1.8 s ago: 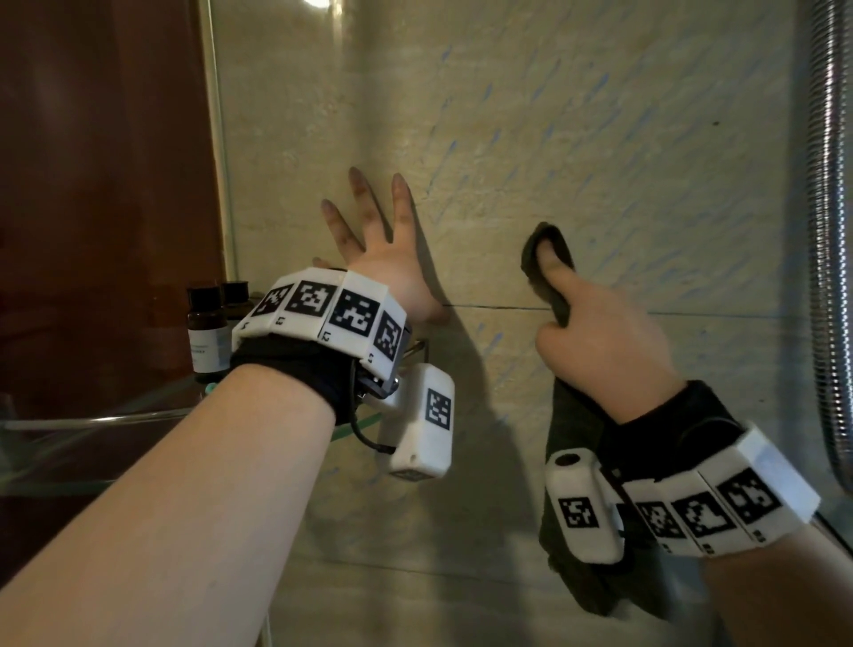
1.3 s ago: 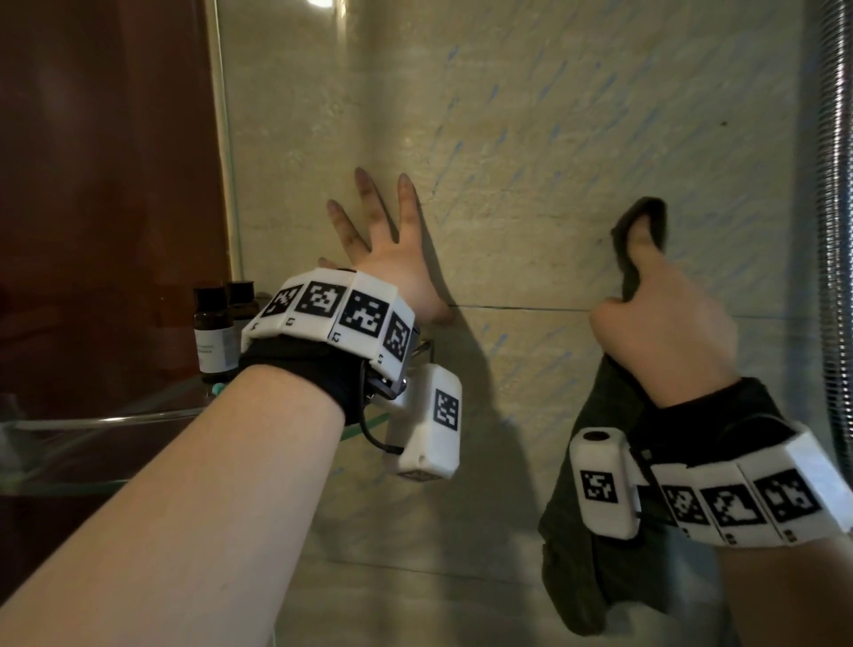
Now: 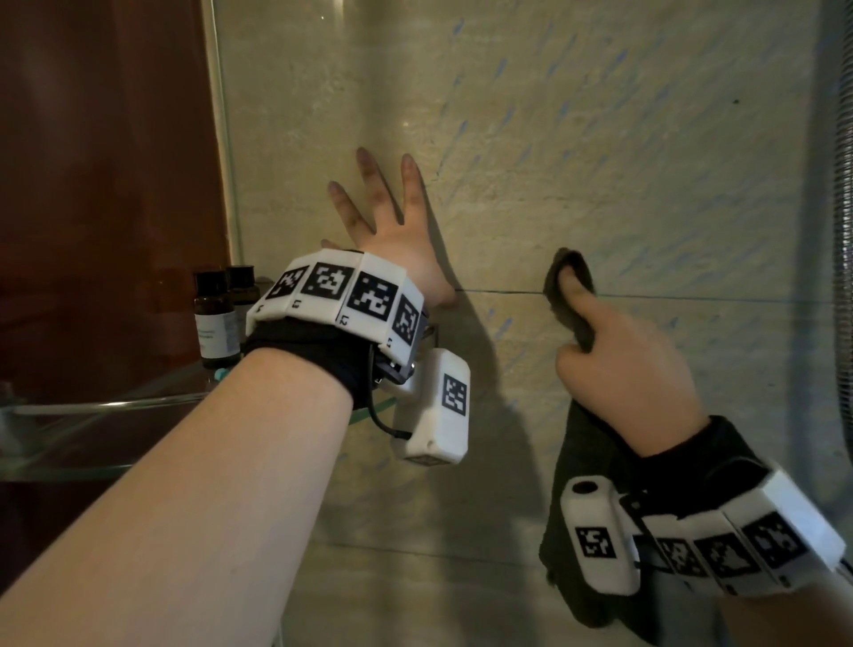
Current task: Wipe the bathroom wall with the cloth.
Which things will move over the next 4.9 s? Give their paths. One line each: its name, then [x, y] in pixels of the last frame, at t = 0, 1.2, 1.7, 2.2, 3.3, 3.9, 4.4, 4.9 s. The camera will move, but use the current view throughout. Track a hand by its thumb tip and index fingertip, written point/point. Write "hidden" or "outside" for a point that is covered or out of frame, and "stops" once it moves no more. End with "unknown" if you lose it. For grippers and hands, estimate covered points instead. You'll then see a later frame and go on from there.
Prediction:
dark green cloth: [590, 447] [600, 468] [625, 471] [648, 464] [648, 594] [585, 628] [564, 574] [676, 498]
left hand: [456, 295]/[404, 160] [455, 297]/[404, 160] [457, 301]/[405, 162] [458, 299]/[404, 162] [527, 335]/[564, 350] [511, 426]/[524, 420] [520, 403]/[536, 415] [615, 403]/[631, 421]
right hand: [567, 350]/[561, 258] [573, 375]/[567, 283] [616, 359]/[635, 275] [633, 357]/[650, 287] [645, 399]/[618, 441] [609, 472]/[573, 496] [640, 595]/[606, 540] [727, 436]/[692, 348]

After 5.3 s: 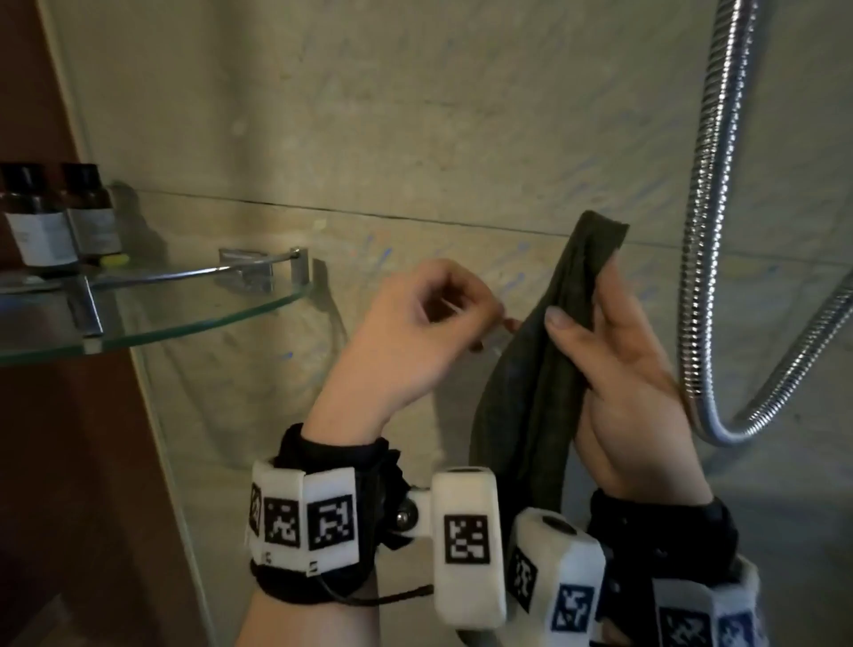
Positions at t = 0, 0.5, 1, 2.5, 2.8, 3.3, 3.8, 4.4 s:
dark green cloth: [533, 400] [527, 361] [522, 379] [555, 390] [520, 390] [621, 407] [667, 418] [643, 413]
left hand: [495, 308]/[493, 306] [443, 187]/[419, 108] [454, 193]/[418, 105] [461, 202]/[424, 102] [442, 199]/[422, 107] [500, 200]/[422, 100] [532, 206]/[431, 100] [538, 204]/[433, 100]
right hand: [543, 313]/[565, 238] [518, 278]/[528, 163] [524, 293]/[536, 198] [543, 301]/[549, 207] [500, 311]/[484, 223] [615, 321]/[628, 233] [656, 328]/[678, 245] [628, 322]/[640, 238]

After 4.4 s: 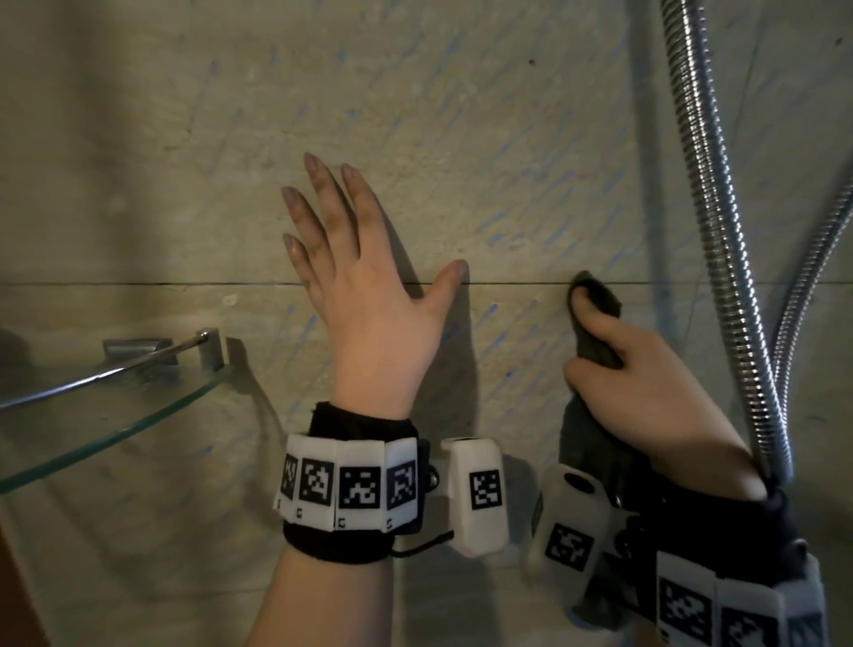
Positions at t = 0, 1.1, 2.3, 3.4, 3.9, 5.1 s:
dark green cloth: [593, 447] [398, 439] [456, 439] [517, 422] [547, 419] [508, 420]
left hand: [461, 257]/[342, 166] [262, 238]/[158, 160] [274, 244]/[159, 167] [409, 257]/[299, 160] [415, 254]/[293, 149] [435, 245]/[290, 149]
right hand: [563, 360]/[557, 278] [350, 362]/[292, 275] [411, 357]/[363, 281] [479, 333]/[446, 243] [521, 321]/[505, 228] [473, 323]/[447, 222]

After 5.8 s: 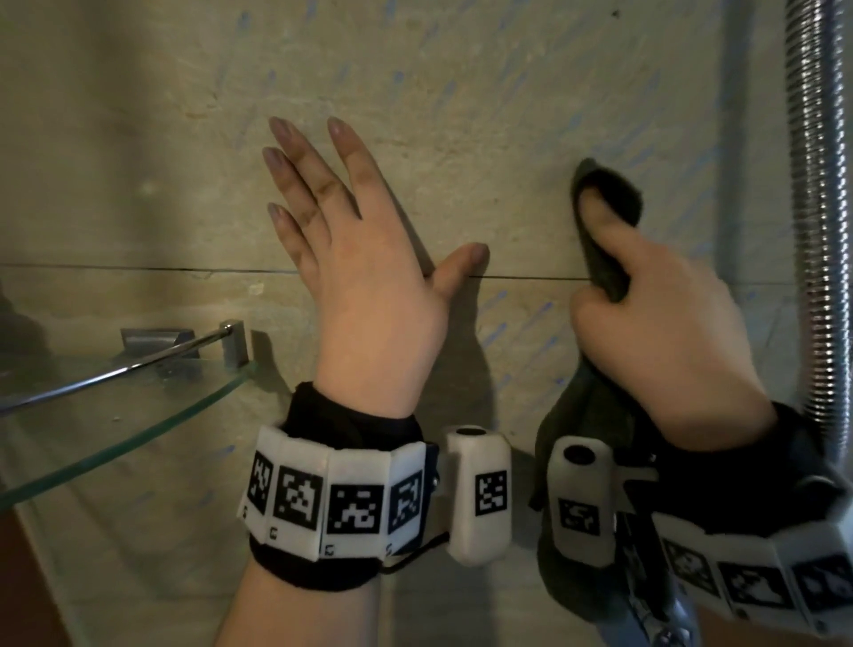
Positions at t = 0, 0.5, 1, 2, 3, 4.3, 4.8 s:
dark green cloth: [586, 407] [596, 414] [587, 406] [586, 371] [626, 462] [637, 444] [599, 457]
left hand: [483, 237]/[329, 124] [486, 235]/[329, 122] [483, 239]/[330, 120] [485, 240]/[324, 119] [528, 242]/[374, 133] [528, 248]/[381, 141] [468, 243]/[405, 155]
right hand: [575, 294]/[563, 177] [587, 304]/[595, 179] [572, 300]/[553, 175] [568, 259]/[567, 123] [602, 349]/[600, 228] [622, 330]/[622, 213] [564, 339]/[563, 228]

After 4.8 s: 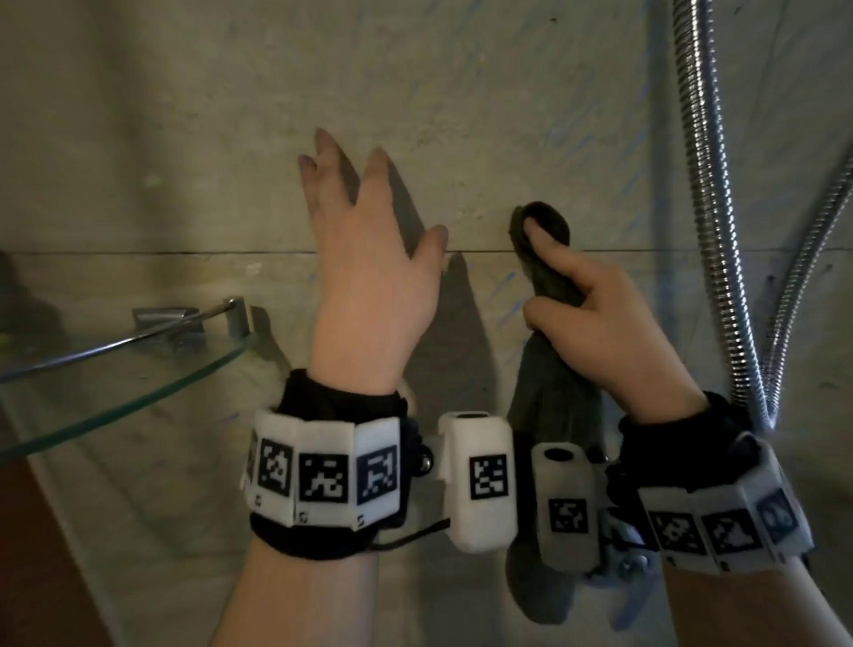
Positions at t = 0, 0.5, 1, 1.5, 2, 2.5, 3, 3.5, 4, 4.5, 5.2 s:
dark green cloth: [553, 398] [472, 398] [458, 455] [392, 387] [446, 430] [413, 363] [228, 215] [251, 261] [278, 486] [300, 480] [273, 456]
left hand: [437, 220]/[379, 145] [332, 160]/[356, 170] [358, 212]/[357, 226] [349, 186]/[337, 213] [410, 264]/[439, 292] [360, 159]/[433, 175] outside [200, 100]/[177, 81] [247, 219]/[147, 119] [276, 236]/[175, 140] [257, 214]/[187, 93]
right hand: [522, 301]/[518, 204] [449, 232]/[414, 221] [421, 247]/[361, 257] [448, 304]/[445, 315] [476, 232]/[448, 187] [444, 202]/[442, 160] [426, 225]/[479, 153] [371, 185]/[484, 135] [371, 188]/[485, 131] [374, 185]/[485, 134] [376, 183]/[487, 133]

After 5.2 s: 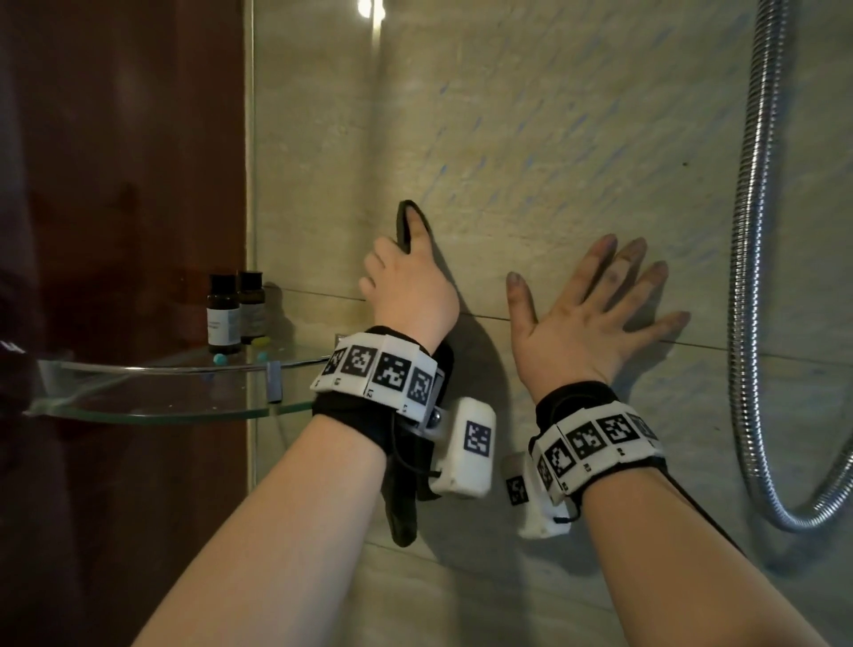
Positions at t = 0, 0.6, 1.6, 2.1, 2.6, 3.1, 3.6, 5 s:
dark green cloth: [407, 460] [393, 430] [403, 442] [396, 423] [400, 377] [392, 404] [381, 408] [389, 372]
left hand: [431, 284]/[407, 206] [413, 269]/[396, 192] [443, 265]/[427, 186] [430, 245]/[395, 173] [401, 230]/[399, 152] [421, 237]/[442, 160] [433, 243]/[450, 166] [420, 201]/[445, 124]

